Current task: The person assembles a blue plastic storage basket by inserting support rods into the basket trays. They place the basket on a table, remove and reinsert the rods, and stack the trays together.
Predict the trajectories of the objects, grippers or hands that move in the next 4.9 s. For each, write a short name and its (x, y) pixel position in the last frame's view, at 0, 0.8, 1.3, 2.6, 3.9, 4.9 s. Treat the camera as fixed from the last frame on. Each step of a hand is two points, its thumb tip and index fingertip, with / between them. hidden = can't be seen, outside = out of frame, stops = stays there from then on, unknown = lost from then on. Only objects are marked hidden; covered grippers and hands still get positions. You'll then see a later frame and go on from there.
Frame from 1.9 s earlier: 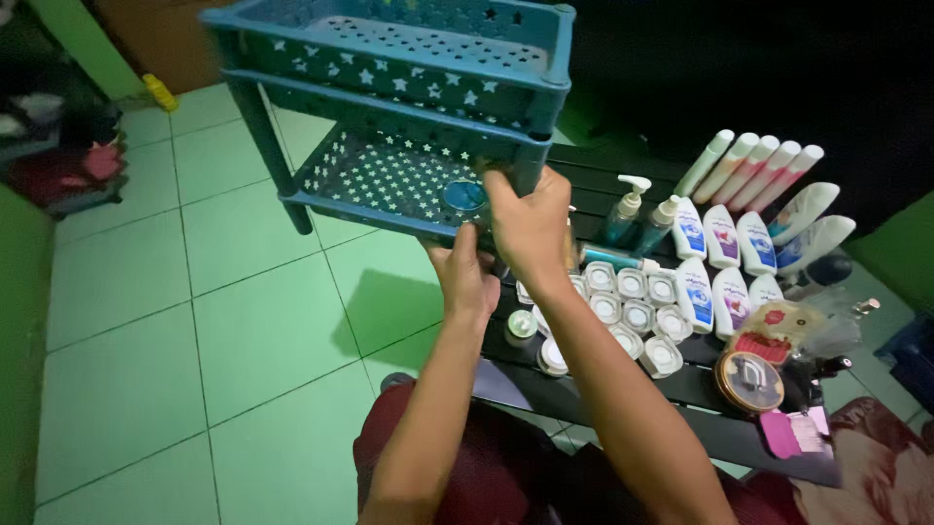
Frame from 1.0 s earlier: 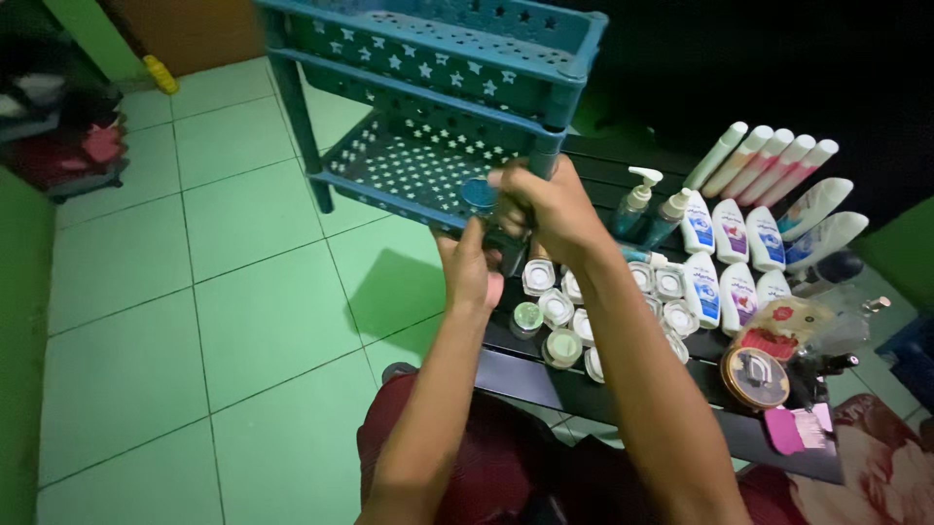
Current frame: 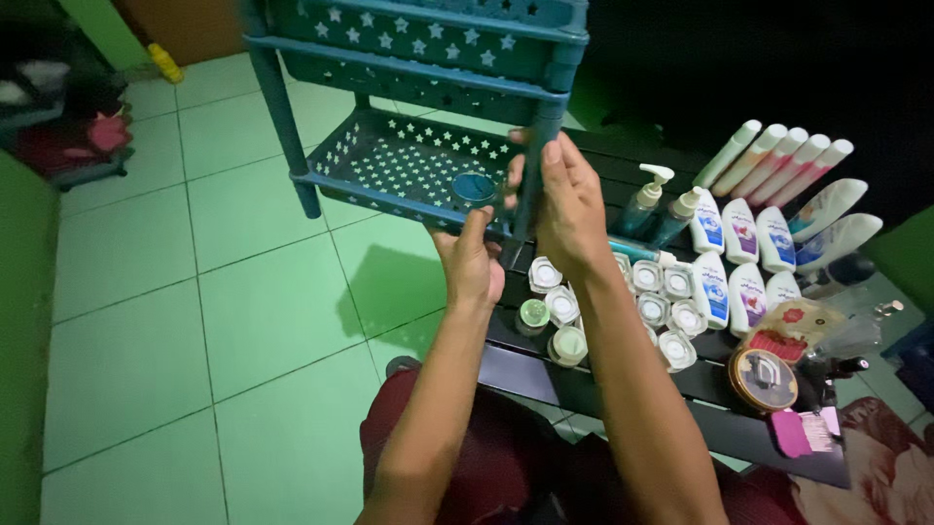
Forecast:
blue tray with round sticker: (414, 171) (446, 174) (454, 138) (444, 162) (458, 176) (418, 159)
blue star-cutout tray with capped corners: (423, 15) (479, 40) (490, 9) (475, 35) (445, 44) (417, 33)
blue star-cutout tray with corner sockets: (413, 76) (480, 129) (479, 69) (456, 98) (461, 122) (416, 93)
blue plastic support rod: (534, 163) (433, 211) (378, 119) (361, 121) (314, 123) hidden
blue plastic support rod: (280, 114) (338, 58) hidden hidden hidden hidden
blue plastic support rod: hidden (595, 132) (570, 122) (512, 171) (388, 214) (275, 129)
blue plastic support rod: hidden hidden hidden (554, 111) (602, 82) (553, 153)
left hand: (486, 209)/(463, 193) (408, 197)/(449, 185) (468, 226)/(452, 171) (465, 206)/(474, 192) (376, 216)/(418, 207) (458, 195)/(415, 171)
right hand: (551, 149)/(518, 142) (568, 132)/(561, 137) (545, 115)/(539, 115) (482, 167)/(482, 175) (574, 99)/(573, 86) (526, 154)/(528, 136)

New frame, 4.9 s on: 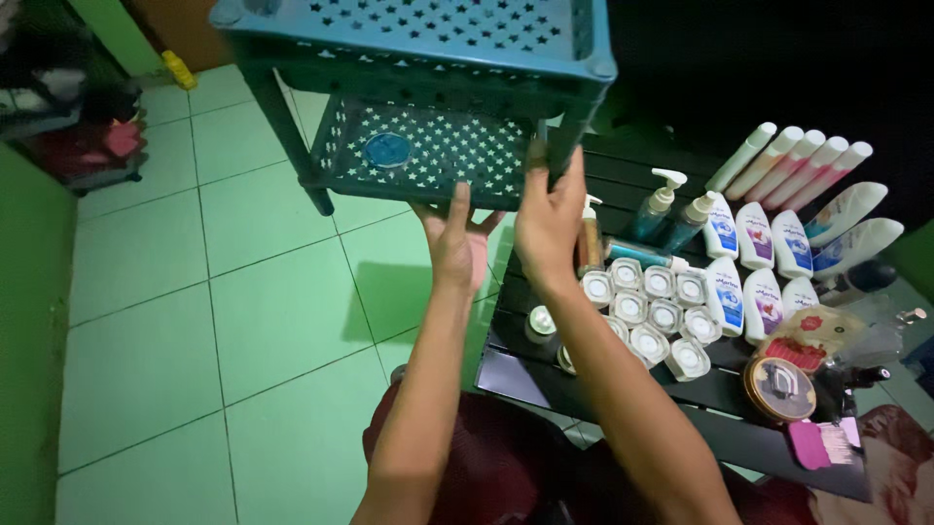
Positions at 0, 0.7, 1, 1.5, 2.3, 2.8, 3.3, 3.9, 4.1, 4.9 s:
blue tray with round sticker: (426, 153) (441, 160) (434, 158) (441, 151) (428, 153) (417, 155) (451, 178) (471, 159) (457, 168) (466, 165)
blue star-cutout tray with capped corners: (423, 22) (446, 20) (454, 23) (446, 11) (423, 2) (410, 14) (459, 38) (508, 4) (485, 16) (514, 26)
blue star-cutout tray with corner sockets: (423, 85) (426, 96) (436, 89) (430, 76) (409, 62) (392, 69) (470, 129) (499, 83) (479, 111) (497, 111)
blue plastic support rod: hidden hidden hidden (588, 84) (567, 79) (557, 83) (597, 112) (602, 120) (573, 155) (578, 168)
blue plastic support rod: (280, 124) (303, 109) (306, 101) (309, 97) (287, 90) (271, 91) (326, 74) hidden hidden hidden
blue plastic support rod: (565, 146) (548, 158) (561, 161) (532, 155) (522, 148) (487, 169) (435, 210) (395, 162) (378, 163) (393, 149)
left hand: (467, 190)/(424, 164) (487, 203)/(473, 175) (494, 205)/(467, 176) (474, 199)/(455, 169) (472, 198)/(442, 163) (441, 199)/(423, 168) (419, 210)/(435, 204) (483, 249)/(477, 185) (491, 202)/(466, 175) (487, 215)/(475, 192)
right hand: (537, 147)/(539, 128) (522, 149)/(515, 165) (536, 152)/(529, 190) (491, 165)/(516, 182) (517, 179)/(514, 156) (559, 162)/(563, 129) (570, 121)/(568, 98) (571, 115)/(580, 88) (548, 144)/(556, 122) (549, 157)/(551, 174)

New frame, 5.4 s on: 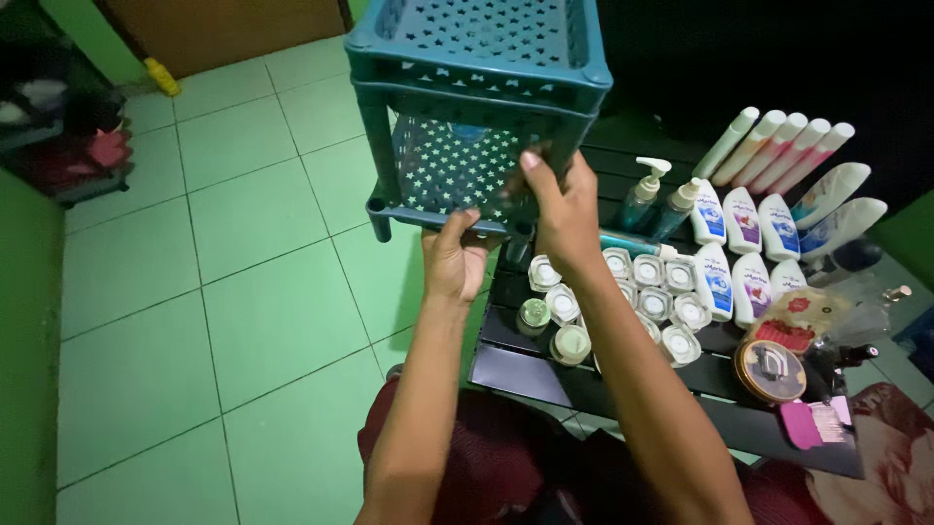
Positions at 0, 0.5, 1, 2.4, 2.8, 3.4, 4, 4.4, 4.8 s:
blue tray with round sticker: (460, 168) (421, 184) (442, 193) (472, 182) (482, 182) (517, 114) (590, 113) (609, 132) (622, 136)
blue star-cutout tray with capped corners: (482, 32) (433, 53) (488, 49) (517, 49) hidden hidden outside outside (801, 0)
blue star-cutout tray with corner sockets: (474, 105) (411, 129) (461, 131) (492, 108) hidden hidden (801, 37) (775, 39) (751, 65)
blue plastic support rod: (555, 163) (484, 203) (484, 219) (472, 194) hidden hidden (722, 129) (703, 128) (673, 143)
blue plastic support rod: (381, 153) (317, 140) (342, 121) (331, 86) hidden hidden (608, 20) (600, 15) (584, 26)
left hand: (472, 216)/(466, 193) (421, 220)/(424, 194) (426, 230)/(437, 204) (438, 225)/(422, 188) (429, 223)/(422, 192) (427, 122)/(445, 123) (513, 97)/(526, 109) (543, 117)/(552, 133) (526, 106)/(519, 119)
right hand: (528, 158)/(526, 153) (543, 160)/(604, 56) (554, 110)/(574, 69) (581, 94)/(601, 32) unknown

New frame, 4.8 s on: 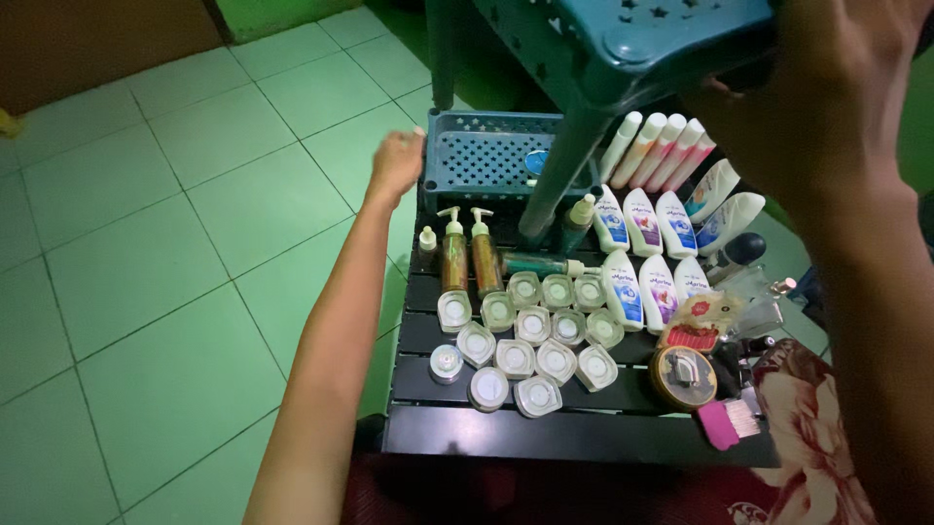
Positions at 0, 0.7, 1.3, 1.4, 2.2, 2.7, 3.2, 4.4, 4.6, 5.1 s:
blue star-cutout tray with capped corners: (657, 26) outside outside outside outside outside outside outside outside outside
blue star-cutout tray with corner sockets: (620, 95) (617, 68) (633, 54) (636, 59) (659, 10) (660, 16) (627, 41) (631, 29) (618, 12) (566, 62)
blue plastic support rod: hidden hidden (811, 95) (814, 99) (873, 45) (878, 40) (839, 60) hidden hidden (811, 40)
blue plastic support rod: (559, 178) (544, 161) (662, 130) (670, 138) (521, 142) (530, 138) stops
blue plastic support rod: (441, 61) hidden hidden hidden hidden hidden outside (566, 116) (557, 153) (557, 153)
left hand: (420, 128)/(416, 140) (553, 125)/(523, 110) (510, 81)/(517, 139) (509, 77)/(519, 141) (493, 153)/(496, 129) (436, 72)/(429, 23) (490, 6)/outside (541, 90)/(531, 67) (605, 79)/(597, 56) (622, 80)/(619, 41)
right hand: (709, 87)/(753, 36) (665, 82)/(700, 33) (635, 65)/(679, 5) (638, 65)/(681, 2) (691, 17)/outside (690, 28)/outside (661, 59)/outside (667, 49)/outside (669, 34)/outside (616, 73)/outside

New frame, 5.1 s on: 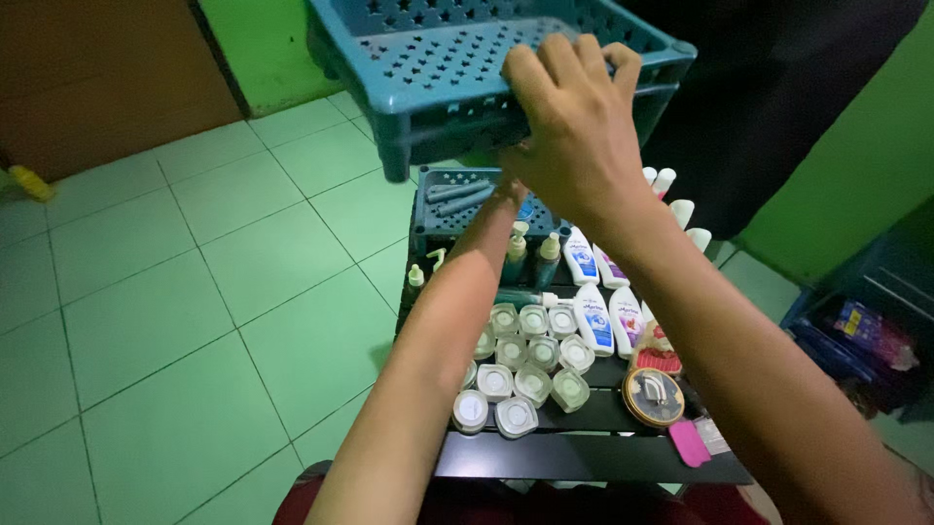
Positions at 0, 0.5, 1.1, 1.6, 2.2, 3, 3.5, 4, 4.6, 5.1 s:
blue star-cutout tray with capped corners: (482, 58) (504, 62) (502, 39) (495, 37) (492, 38) (509, 34) (542, 38) (510, 74) (418, 187) (408, 196)
blue star-cutout tray with corner sockets: (474, 141) (490, 140) (484, 104) (468, 97) (472, 85) (482, 71) (509, 64) (496, 136) (415, 256) (406, 267)
blue plastic support rod: (649, 124) (640, 133) (630, 143) (621, 145) (601, 172) (569, 216) (473, 195) (476, 203) hidden hidden
blue plastic support rod: (508, 157) (499, 177) (452, 226) (452, 226) (452, 226) (452, 226) (452, 226) (452, 226) hidden hidden
left hand: (569, 143)/(564, 112) (486, 178)/(483, 176) (553, 187)/(560, 174) (606, 203)/(602, 199) (596, 179)/(593, 207) (596, 200)/(560, 220) (451, 201)/(451, 190) (448, 207)/(442, 161) (414, 261)/(428, 243) (410, 268)/(409, 244)
right hand: (520, 148)/(519, 77) (528, 145)/(534, 89) (510, 127)/(507, 47) (486, 117)/(489, 46) (496, 122)/(500, 25) (509, 96)/(517, 15) (539, 94)/(544, 18) (517, 149)/(530, 88) (429, 284)/(412, 235) (437, 270)/(410, 240)

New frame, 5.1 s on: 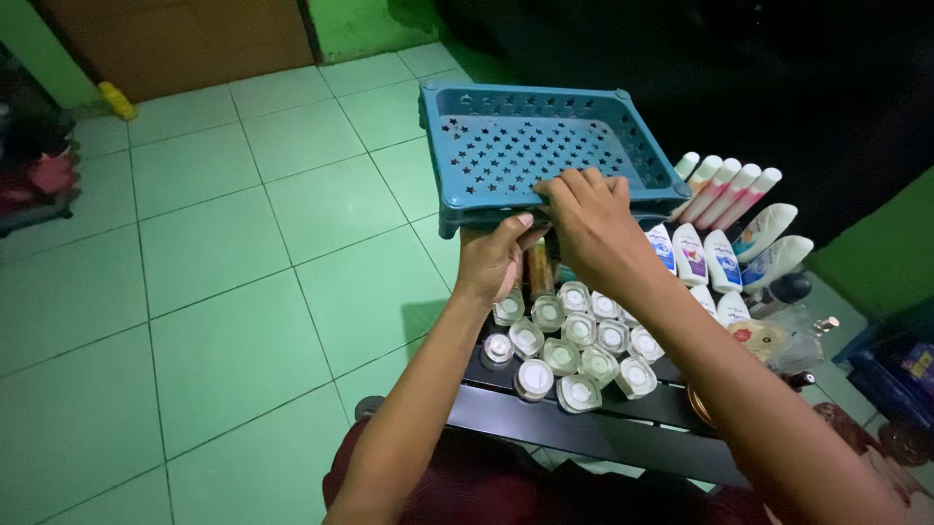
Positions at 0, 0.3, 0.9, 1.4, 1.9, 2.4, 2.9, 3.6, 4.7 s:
blue star-cutout tray with capped corners: (543, 146) (544, 152) (542, 155) (525, 164) (555, 208) (586, 211) (618, 201) (623, 203) (665, 178)
blue star-cutout tray with corner sockets: (525, 216) (524, 218) (523, 222) (521, 229) (542, 283) (568, 282) (596, 275) (606, 282) (623, 262)
left hand: (524, 218)/(525, 197) (520, 218)/(525, 203) (513, 221)/(517, 205) (454, 220)/(472, 199) (479, 265)/(493, 237) (506, 264)/(511, 235) (475, 236)/(475, 182) (478, 231)/(477, 215) (537, 112)/(523, 137)
right hand: (562, 221)/(543, 187) (547, 221)/(536, 194) (537, 216)/(532, 195) (684, 249)/(682, 220) (693, 312)/(698, 246) (725, 293)/(685, 255) (760, 294)/(727, 263) (737, 299)/(725, 262) (744, 293)/(744, 263)

